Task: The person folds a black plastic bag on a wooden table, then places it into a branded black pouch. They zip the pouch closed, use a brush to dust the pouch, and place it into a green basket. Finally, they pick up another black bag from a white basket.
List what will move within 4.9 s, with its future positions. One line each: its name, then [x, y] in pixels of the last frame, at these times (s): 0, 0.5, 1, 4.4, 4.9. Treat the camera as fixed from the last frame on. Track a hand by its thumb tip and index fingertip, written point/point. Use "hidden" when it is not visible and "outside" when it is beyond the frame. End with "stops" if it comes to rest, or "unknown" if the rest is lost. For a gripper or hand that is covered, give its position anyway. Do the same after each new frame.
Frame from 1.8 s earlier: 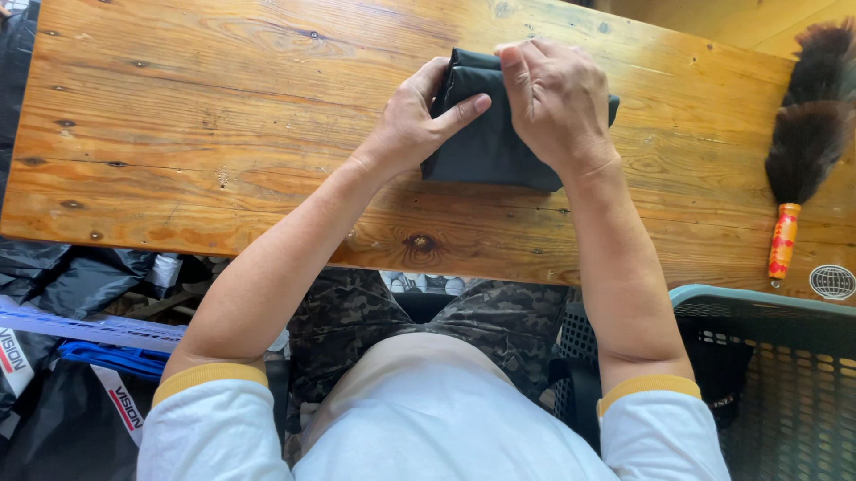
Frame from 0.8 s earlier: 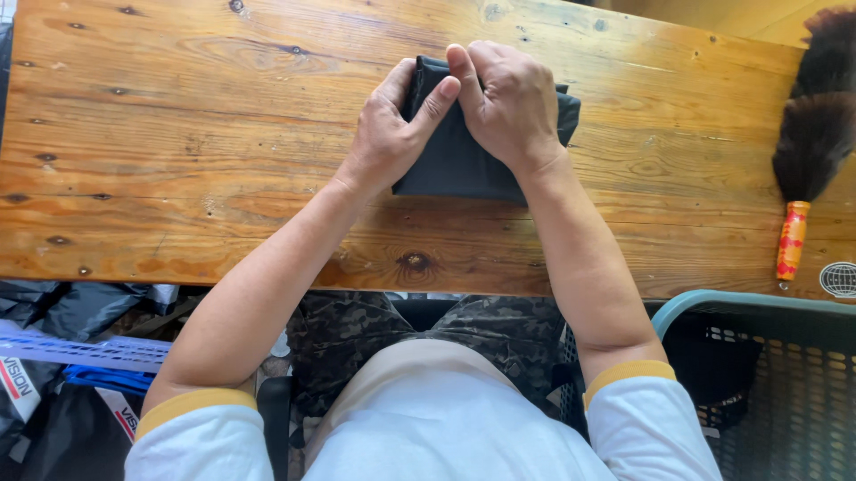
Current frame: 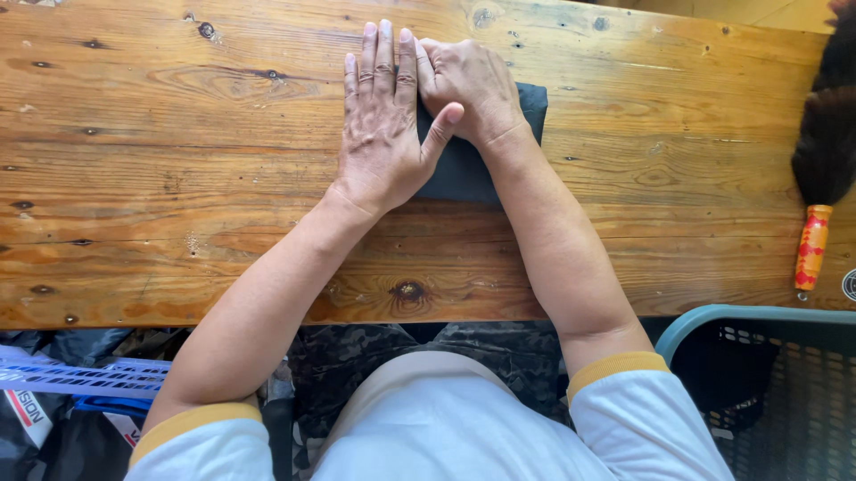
folded black plastic bag: [461, 144] [459, 135] [438, 107] hidden hidden
black VISION pouch with blue zipper: [100, 445] [100, 445] [100, 445] outside outside
left hand: [458, 110]/[403, 35] [425, 92]/[364, 33] [386, 59]/[390, 62] outside outside
right hand: [409, 44]/[421, 75] [408, 42]/[433, 80] outside unknown

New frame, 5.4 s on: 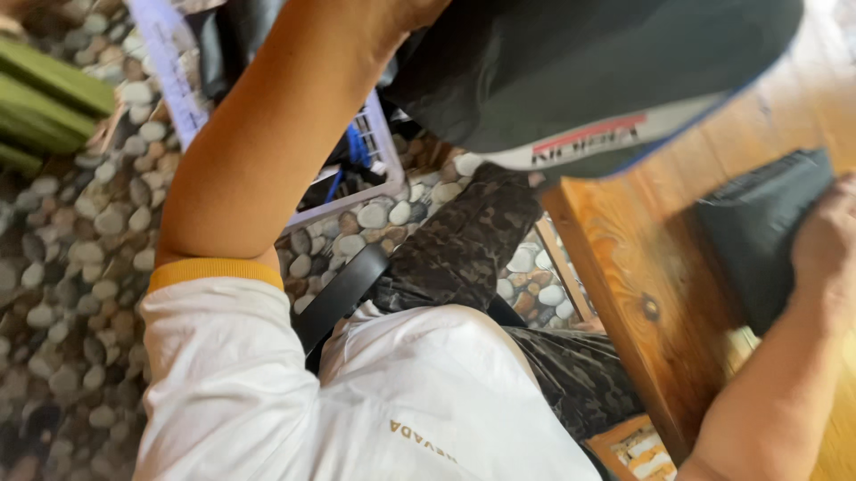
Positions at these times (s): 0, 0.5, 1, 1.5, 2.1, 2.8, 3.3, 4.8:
folded black plastic bag: [765, 234] [794, 320] [808, 322] [842, 341] outside outside outside outside
black VISION pouch with blue zipper: [588, 80] [691, 174] [674, 161] [722, 169] [832, 153] outside outside outside
left hand: [392, 28]/[385, 28] [711, 106]/[709, 76] [789, 212]/[784, 172] [834, 197]/[831, 184] outside outside outside outside
right hand: outside/[818, 205] outside/[838, 297] outside outside outside outside outside outside

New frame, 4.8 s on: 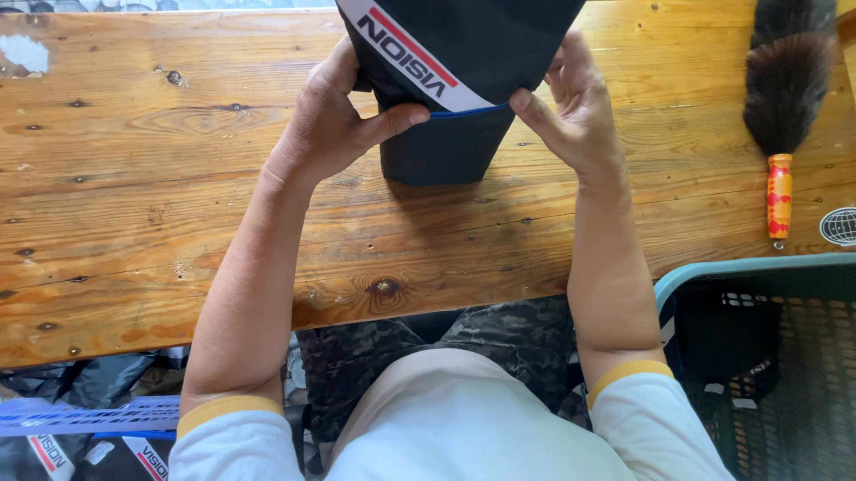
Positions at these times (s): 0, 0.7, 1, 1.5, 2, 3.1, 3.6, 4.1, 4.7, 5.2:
folded black plastic bag: [441, 147] hidden hidden hidden hidden hidden hidden [478, 158] [473, 166] [449, 160]
black VISION pouch with blue zipper: [457, 47] [448, 100] [445, 121] [447, 112] [449, 113] [373, 43] [414, 77] [469, 202] [448, 214] [449, 215]
left hand: [423, 115]/[396, 51] [410, 196]/[385, 141] [418, 205]/[396, 103] [418, 180]/[391, 121] [416, 176]/[388, 129] [384, 112]/[371, 89] [422, 149]/[436, 161] [462, 191]/[453, 128] [425, 185]/[428, 160] [426, 185]/[417, 163]
right hand: [512, 94]/[519, 34] [475, 181]/[472, 134] [476, 183]/[470, 119] [477, 171]/[470, 112] [488, 120]/[493, 103] [458, 119]/[470, 36] [473, 87]/[480, 61] [477, 183]/[492, 147] [473, 203]/[467, 139] [475, 198]/[463, 172]

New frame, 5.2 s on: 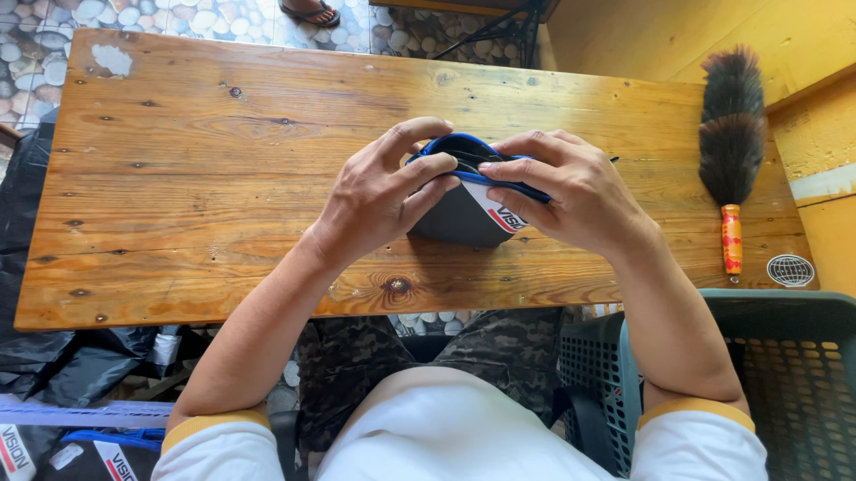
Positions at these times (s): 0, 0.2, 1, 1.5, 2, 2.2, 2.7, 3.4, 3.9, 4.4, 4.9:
left hand: [455, 179]/[452, 160] [461, 187]/[449, 159] [453, 178]/[457, 167] [455, 184]/[450, 179] [458, 176]/[448, 178] [455, 182]/[447, 179] [452, 193]/[444, 189] stops
right hand: [492, 193]/[485, 171] [491, 194]/[481, 172] [488, 188]/[489, 177] [482, 192]/[487, 175] [473, 190]/[486, 175] [474, 195]/[476, 177] [477, 202]/[481, 193] [475, 189]/[474, 173] [477, 205]/[487, 185] [467, 189]/[483, 186] [471, 198]/[486, 183]

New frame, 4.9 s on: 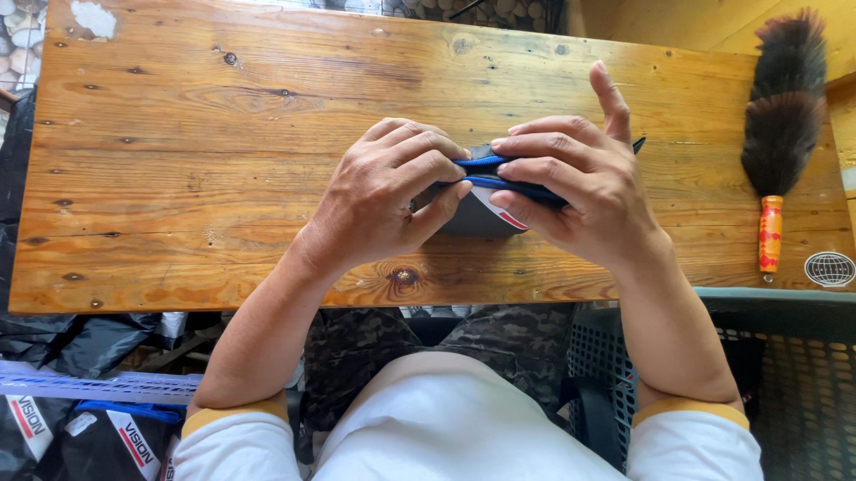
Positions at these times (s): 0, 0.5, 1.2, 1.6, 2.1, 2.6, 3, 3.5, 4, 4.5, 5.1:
black VISION pouch with blue zipper: [484, 203] [482, 202] [471, 203] [463, 206] [460, 205] [456, 208] [452, 216] [450, 220] [452, 216] [443, 215] [443, 208]
left hand: [470, 183]/[457, 183] [470, 182]/[467, 163] [461, 191]/[453, 149] [458, 181]/[455, 162] [458, 176]/[450, 166] [439, 188]/[424, 188] [446, 194]/[454, 170] [455, 194]/[437, 195] [451, 186]/[450, 175] [445, 173]/[450, 161] [448, 170]/[445, 141]
right hand: [486, 195]/[504, 178] [486, 181]/[499, 185] [491, 175]/[486, 167] [490, 170]/[486, 165] [406, 195]/[420, 152] [407, 207]/[420, 181] [417, 200]/[399, 178] [411, 200]/[424, 193] [434, 203]/[424, 195] [421, 171]/[414, 167] [457, 148]/[444, 131]

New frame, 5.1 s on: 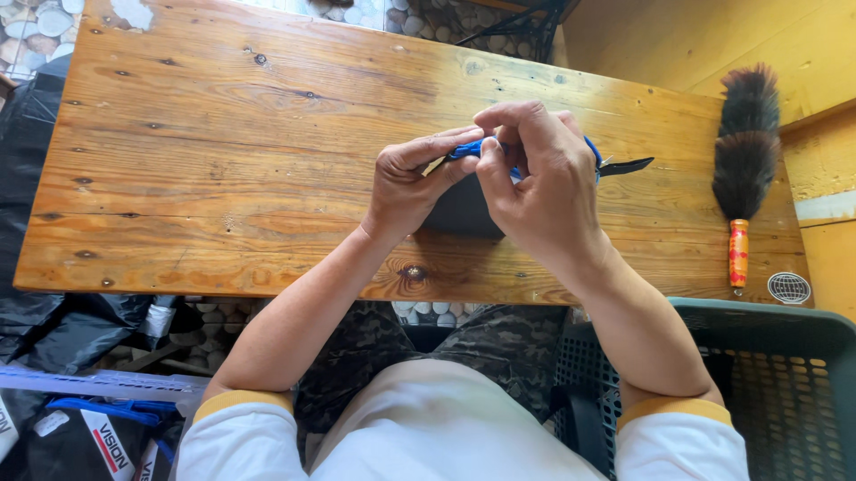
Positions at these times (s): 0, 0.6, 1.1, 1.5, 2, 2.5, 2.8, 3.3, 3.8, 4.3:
black VISION pouch with blue zipper: [471, 198] [455, 173] [488, 191] [496, 193] stops
left hand: [474, 166]/[474, 140] [420, 125]/[427, 118] [512, 168]/[515, 145] [519, 168]/[508, 158] [519, 171]/[503, 160] [509, 182]/[502, 158] [509, 179]/[493, 164] [511, 180]/[505, 157] [508, 177]/[487, 161] [509, 182]/[487, 174]
right hand: [491, 143]/[483, 126] [519, 178]/[535, 132] [524, 176]/[528, 151] [527, 181]/[525, 160] [516, 178]/[529, 164] [516, 184]/[526, 172] [514, 183]/[527, 162] [517, 186]/[524, 174] [516, 184]/[526, 174] [516, 184]/[528, 148]

